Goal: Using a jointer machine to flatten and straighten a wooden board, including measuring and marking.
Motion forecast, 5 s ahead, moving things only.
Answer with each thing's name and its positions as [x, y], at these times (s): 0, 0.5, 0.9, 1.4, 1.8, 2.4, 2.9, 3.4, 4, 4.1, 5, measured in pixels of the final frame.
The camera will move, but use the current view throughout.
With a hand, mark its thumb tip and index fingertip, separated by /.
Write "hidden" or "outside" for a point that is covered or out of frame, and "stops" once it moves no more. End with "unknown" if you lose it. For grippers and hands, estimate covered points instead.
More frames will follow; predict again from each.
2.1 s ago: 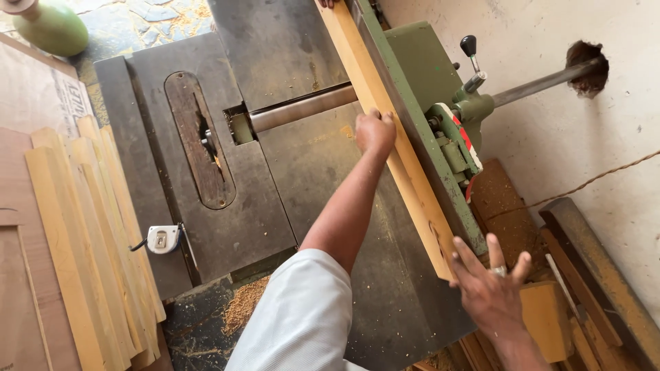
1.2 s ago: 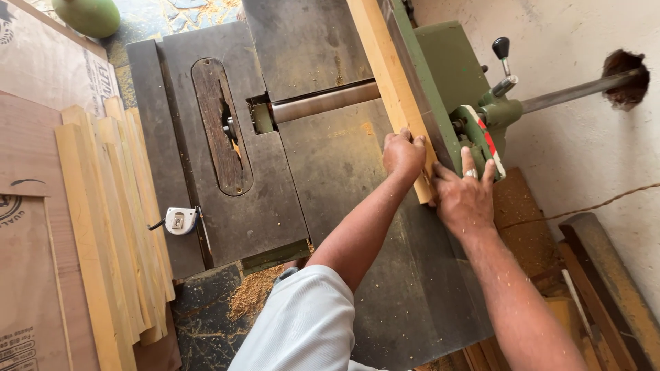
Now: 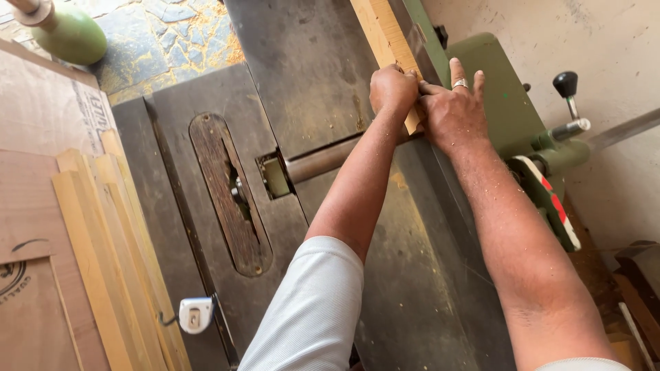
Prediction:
long light wooden board: [384, 36] outside [321, 12] [241, 171] [218, 338] outside [262, 304] [228, 364] [268, 311] [271, 308] [255, 309]
white tape measure: [195, 314] [195, 314] [195, 314] [195, 314] [195, 314] [195, 314] outside outside outside outside [205, 282]
left hand: [413, 72]/[405, 76] [389, 14]/outside [334, 85]/[320, 55] [246, 281]/[277, 289] outside outside [224, 332]/[211, 308] outside outside outside [236, 286]/[201, 262]
right hand: [418, 119]/[416, 100] [423, 91]/[416, 70] [435, 94]/[435, 72] [344, 323]/[338, 300] outside/[238, 344] outside [293, 370]/[312, 349] outside [301, 361]/[311, 354] [309, 365]/[318, 356] outside

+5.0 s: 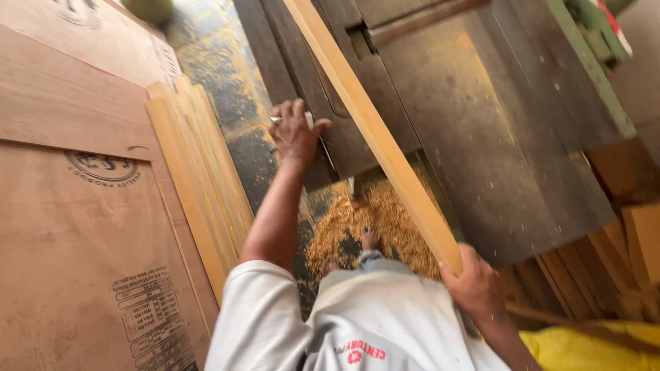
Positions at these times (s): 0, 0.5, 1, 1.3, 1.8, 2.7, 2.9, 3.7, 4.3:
long light wooden board: [363, 113] [379, 137] [532, 274] [576, 281] [576, 206] [553, 107] [544, 86] [526, 45] [513, 9]
white tape measure: [306, 121] [320, 114] stops
left hand: [330, 126]/[300, 107] [365, 153]/[356, 144] [515, 221]/[505, 216] [602, 270]/[571, 255] [591, 169]/[569, 158] [540, 66]/[522, 62] [527, 50]/[509, 46] [503, 7]/[490, 12] [525, 44]/[511, 50]
right hand: [443, 264]/[458, 244] [463, 303]/[484, 285] outside outside [624, 368]/[622, 349] [636, 274]/[632, 248] [624, 253]/[622, 227] [601, 192]/[595, 173] [583, 130]/[579, 121]

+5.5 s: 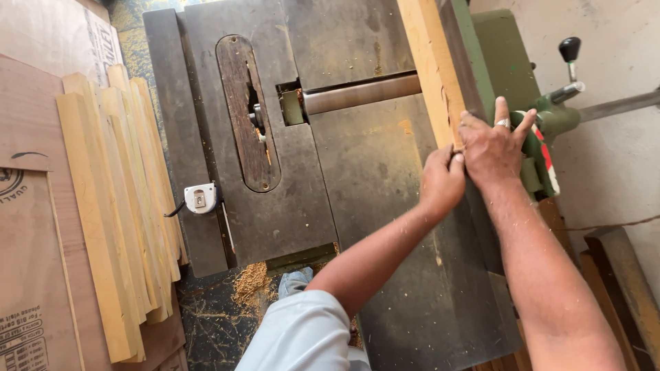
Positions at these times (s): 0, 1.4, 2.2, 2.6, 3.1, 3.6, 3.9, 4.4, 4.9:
long light wooden board: [431, 57] outside [261, 181] [247, 192] [306, 209] [442, 321] [483, 334] [488, 265] [484, 209]
left hand: [460, 157]/[456, 146] [168, 210]/[246, 224] [253, 287]/[248, 278] [283, 292]/[289, 270] [287, 219]/[285, 203] [459, 348]/[434, 298] [513, 359]/[486, 330] [509, 244]/[487, 236] [492, 163]/[472, 159]
right hand: [463, 141]/[461, 134] outside [303, 312]/[303, 293] [298, 329]/[307, 304] outside/[398, 351] outside outside outside outside/[528, 370]

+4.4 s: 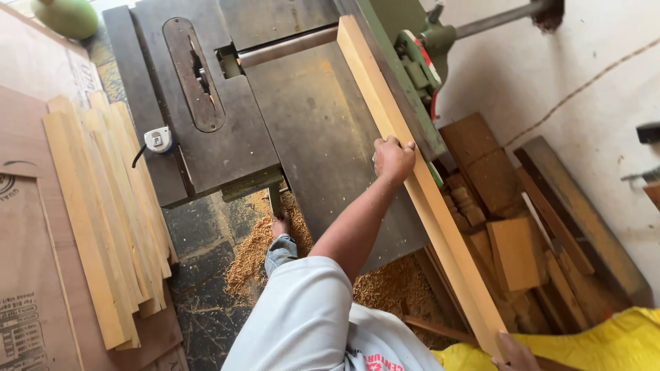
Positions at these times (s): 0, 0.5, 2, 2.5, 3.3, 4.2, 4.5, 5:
long light wooden board: [420, 183] [392, 124] [330, 21] [316, 0] outside outside [174, 88] [193, 151]
white tape measure: [158, 139] [158, 139] [158, 139] [158, 139] [158, 139] [159, 170] [176, 221] [142, 252]
left hand: [412, 143]/[397, 146] [384, 85]/[372, 89] [369, 58]/[361, 66] [361, 55]/[360, 60] [247, 124]/[246, 109] [188, 175]/[169, 161] [197, 216]/[200, 206] [173, 251]/[176, 238]
right hand: [493, 356]/[502, 331] [475, 294]/[471, 260] [397, 118]/[386, 97] [369, 57]/[358, 49] [328, 26]/[324, 0] [227, 85]/[229, 65] [249, 190]/[256, 173] [247, 208]/[249, 202]

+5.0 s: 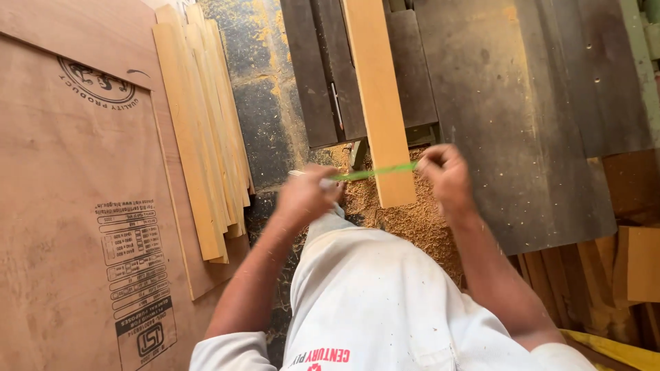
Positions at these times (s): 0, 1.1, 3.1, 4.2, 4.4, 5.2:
long light wooden board: [377, 82] [385, 57] [536, 145] [587, 285] [608, 243] [620, 146]
white tape measure: [326, 184] [264, 78] outside stops
left hand: [337, 190]/[337, 175] [273, 76]/[273, 78] [535, 150]/[569, 116] [596, 283]/[570, 260] [634, 269]/[594, 234] [614, 141]/[587, 123]
right hand: [419, 164]/[422, 158] [409, 191]/[409, 186] [541, 338]/[529, 324] outside outside [618, 334]/[631, 307]

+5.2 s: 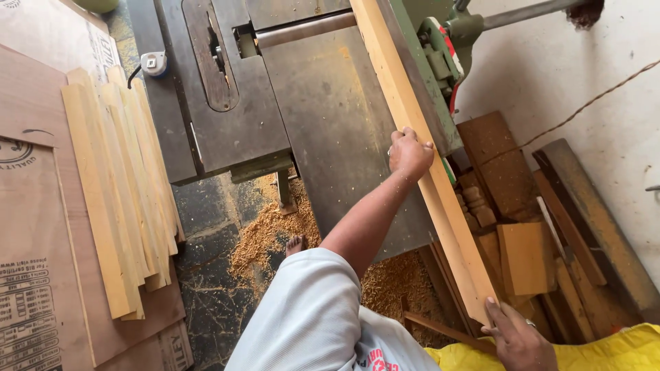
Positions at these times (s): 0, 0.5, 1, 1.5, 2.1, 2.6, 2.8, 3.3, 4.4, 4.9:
long light wooden board: [423, 149] [404, 113] [390, 74] [381, 60] [360, 12] outside outside outside [205, 39] [215, 84]
left hand: [431, 144]/[410, 133] [411, 102]/[394, 94] [398, 65]/[379, 55] [387, 45]/[376, 49] [391, 56]/[381, 55] [381, 76]/[379, 70] [383, 93]/[383, 86] [365, 92]/[370, 90] [249, 153]/[236, 139] [256, 181]/[280, 182]
right hand: [488, 329]/[491, 299] [462, 273]/[463, 245] [449, 224]/[446, 201] [431, 189]/[429, 165] [406, 109]/[401, 94] [379, 43]/[375, 29] [368, 29]/[367, 9] outside [271, 183]/[280, 175] [261, 218]/[270, 198]

